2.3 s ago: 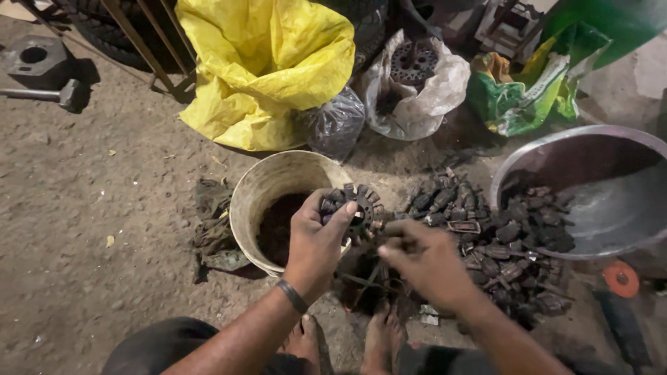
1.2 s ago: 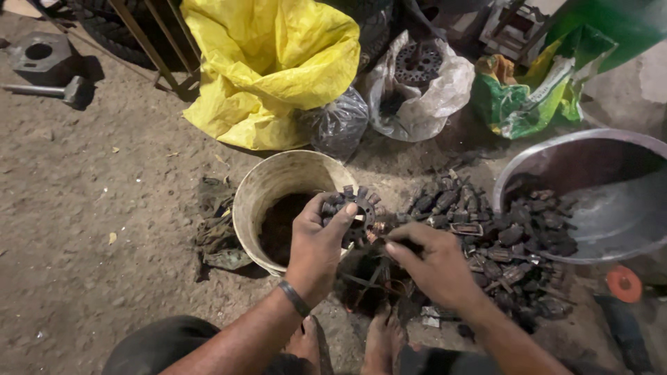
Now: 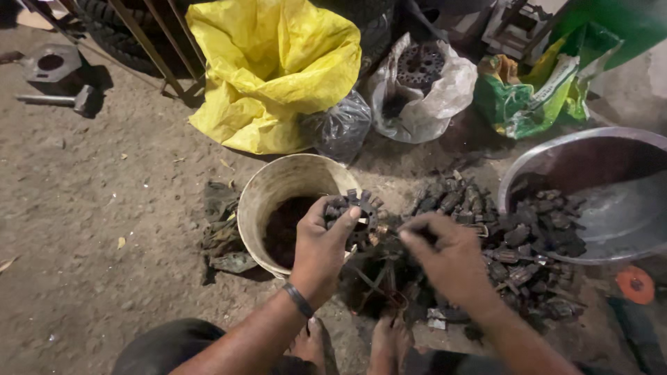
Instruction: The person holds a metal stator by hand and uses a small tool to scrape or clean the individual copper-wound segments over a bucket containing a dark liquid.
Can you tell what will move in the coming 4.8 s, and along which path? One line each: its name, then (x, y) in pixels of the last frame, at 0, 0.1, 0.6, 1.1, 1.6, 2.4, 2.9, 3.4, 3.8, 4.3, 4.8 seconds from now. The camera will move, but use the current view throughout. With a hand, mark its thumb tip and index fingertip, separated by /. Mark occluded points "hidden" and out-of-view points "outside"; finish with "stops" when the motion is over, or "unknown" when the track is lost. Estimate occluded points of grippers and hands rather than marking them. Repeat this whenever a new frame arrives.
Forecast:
thin copper wire strand: (395, 232) (401, 221) (409, 234) (404, 223) (410, 228) (396, 239) (407, 228) (387, 239) (392, 242) (400, 230) (406, 228)
right hand: (404, 238)/(403, 230) (412, 232)/(409, 224) (409, 243)/(407, 219) (414, 231)/(412, 226) (416, 232)/(411, 225) (412, 246)/(411, 241) (426, 239)/(424, 237) (392, 247)/(391, 237) (400, 246)/(403, 240) (412, 241)/(410, 213) (412, 233)/(411, 229)

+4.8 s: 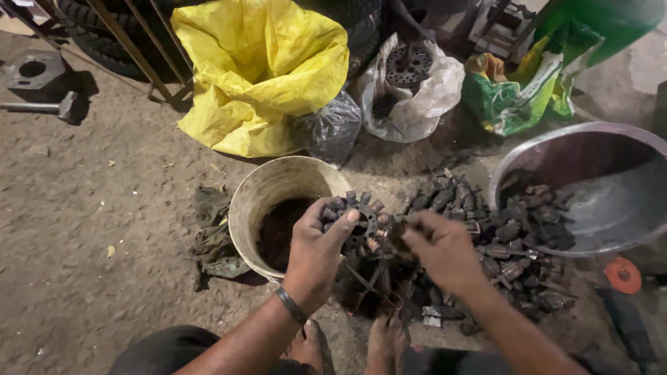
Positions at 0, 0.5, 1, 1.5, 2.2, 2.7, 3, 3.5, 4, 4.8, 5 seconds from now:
round metal stator with copper windings: (353, 220) (355, 219) (339, 216) (351, 217) (356, 223) (351, 219) (355, 220) (355, 220) (352, 221) stops
thin copper wire strand: (399, 227) hidden hidden hidden (387, 244) (396, 247) (398, 248) (391, 236) (408, 220) (401, 220) (391, 251)
right hand: (406, 232)/(405, 229) (410, 240)/(406, 213) (395, 233)/(396, 219) (394, 257)/(399, 252) (393, 255)/(393, 230) (410, 254)/(411, 248) (403, 255)/(396, 246) (405, 242)/(400, 238) (422, 225)/(419, 226) (415, 228)/(408, 224) (398, 253)/(397, 253)

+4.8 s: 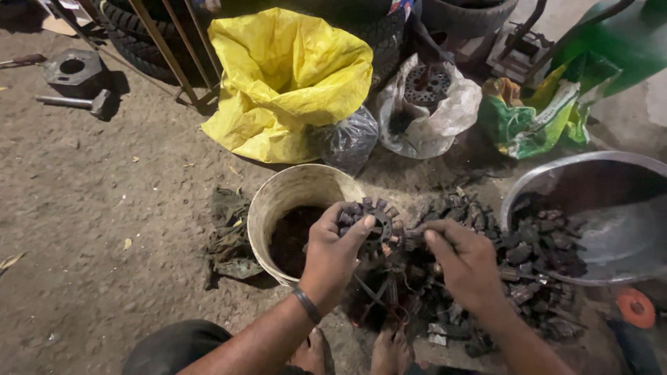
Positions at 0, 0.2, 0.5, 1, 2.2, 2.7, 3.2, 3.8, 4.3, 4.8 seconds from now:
thin copper wire strand: (415, 230) (403, 260) (422, 234) (401, 248) (400, 246) (400, 254) (402, 252) (402, 255) (402, 248) (415, 244)
right hand: (429, 239)/(422, 235) (410, 262)/(409, 262) (436, 239)/(429, 235) (405, 256)/(408, 245) (409, 258)/(410, 230) (408, 258)/(407, 255) (411, 262)/(409, 241) (416, 261)/(410, 258) (410, 259)/(413, 236) (419, 252)/(424, 252)

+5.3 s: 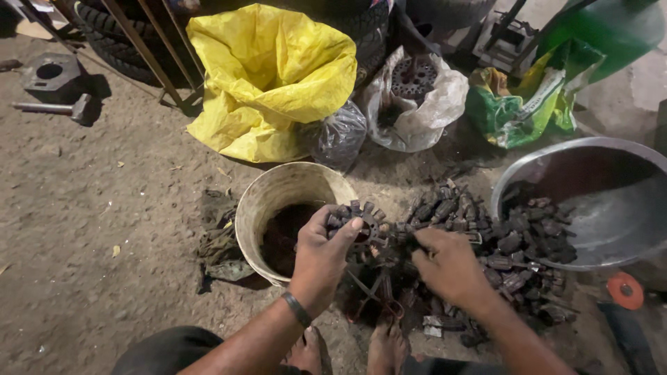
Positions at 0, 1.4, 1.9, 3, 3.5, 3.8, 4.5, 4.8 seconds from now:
round metal stator with copper windings: (357, 229) (349, 227) (366, 240) stops
thin copper wire strand: (409, 246) (417, 231) (404, 228) (413, 225) (400, 248) (389, 257) (394, 247) (402, 229)
left hand: (358, 220)/(357, 219) (347, 214)/(351, 216) (368, 233)/(366, 233) (365, 231)/(364, 226) (370, 236)/(365, 235) (369, 233)/(363, 229) stops
right hand: (413, 248)/(411, 231) (430, 232)/(430, 230) (412, 233)/(408, 230) (425, 231)/(424, 227) (407, 261)/(404, 239) (395, 261)/(404, 257) (401, 252)/(411, 253) (412, 236)/(417, 236)

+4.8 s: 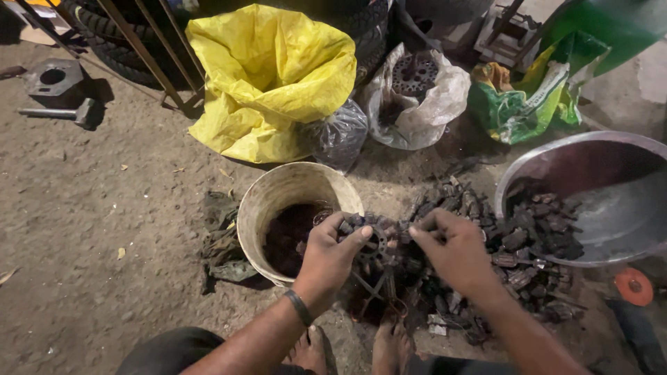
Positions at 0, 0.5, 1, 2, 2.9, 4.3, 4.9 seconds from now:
round metal stator with copper windings: (369, 236) (364, 233) (368, 238) (357, 231) (362, 234) stops
thin copper wire strand: (405, 228) (403, 239) (398, 246) (413, 234) (409, 232) (411, 229) (395, 250)
left hand: (369, 230)/(369, 228) (365, 227)/(362, 227) (365, 226)/(366, 227) (356, 221)/(356, 220) (362, 226)/(362, 226) (368, 230)/(365, 225) (368, 230)/(364, 225)
right hand: (415, 236)/(421, 236) (416, 248)/(422, 250) (405, 255)/(406, 240) (425, 238)/(426, 223) (419, 236)/(419, 234) (424, 232)/(423, 227) (402, 258)/(399, 238)

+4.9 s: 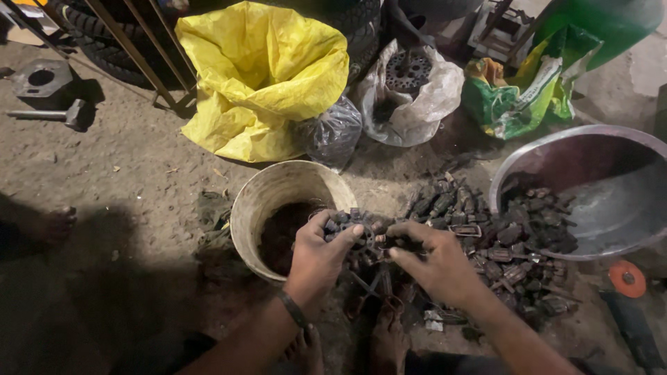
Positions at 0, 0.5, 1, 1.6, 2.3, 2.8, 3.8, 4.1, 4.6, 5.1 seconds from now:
round metal stator with copper windings: (356, 234) (355, 233) (357, 236) (347, 230) (351, 231) (352, 232) (348, 233) (340, 229) (355, 233) (351, 233)
thin copper wire strand: (388, 246) (401, 237) (401, 234) (400, 231) (399, 228) (400, 231) (397, 232) (392, 245) (390, 243) (400, 240)
left hand: (360, 226)/(356, 221) (360, 225)/(356, 220) (364, 230)/(359, 225) (354, 222)/(352, 217) (354, 221)/(352, 220) (355, 226)/(350, 219) (354, 222)/(351, 222) (347, 218)/(342, 220) (358, 227)/(355, 223) (358, 229)/(350, 224)
right hand: (395, 254)/(392, 234) (418, 239)/(412, 238) (399, 254)/(389, 238) (410, 238)/(413, 231) (409, 231)/(411, 226) (411, 241)/(409, 222) (408, 230)/(411, 223) (421, 245)/(421, 239) (398, 248)/(395, 237) (412, 247)/(417, 246)

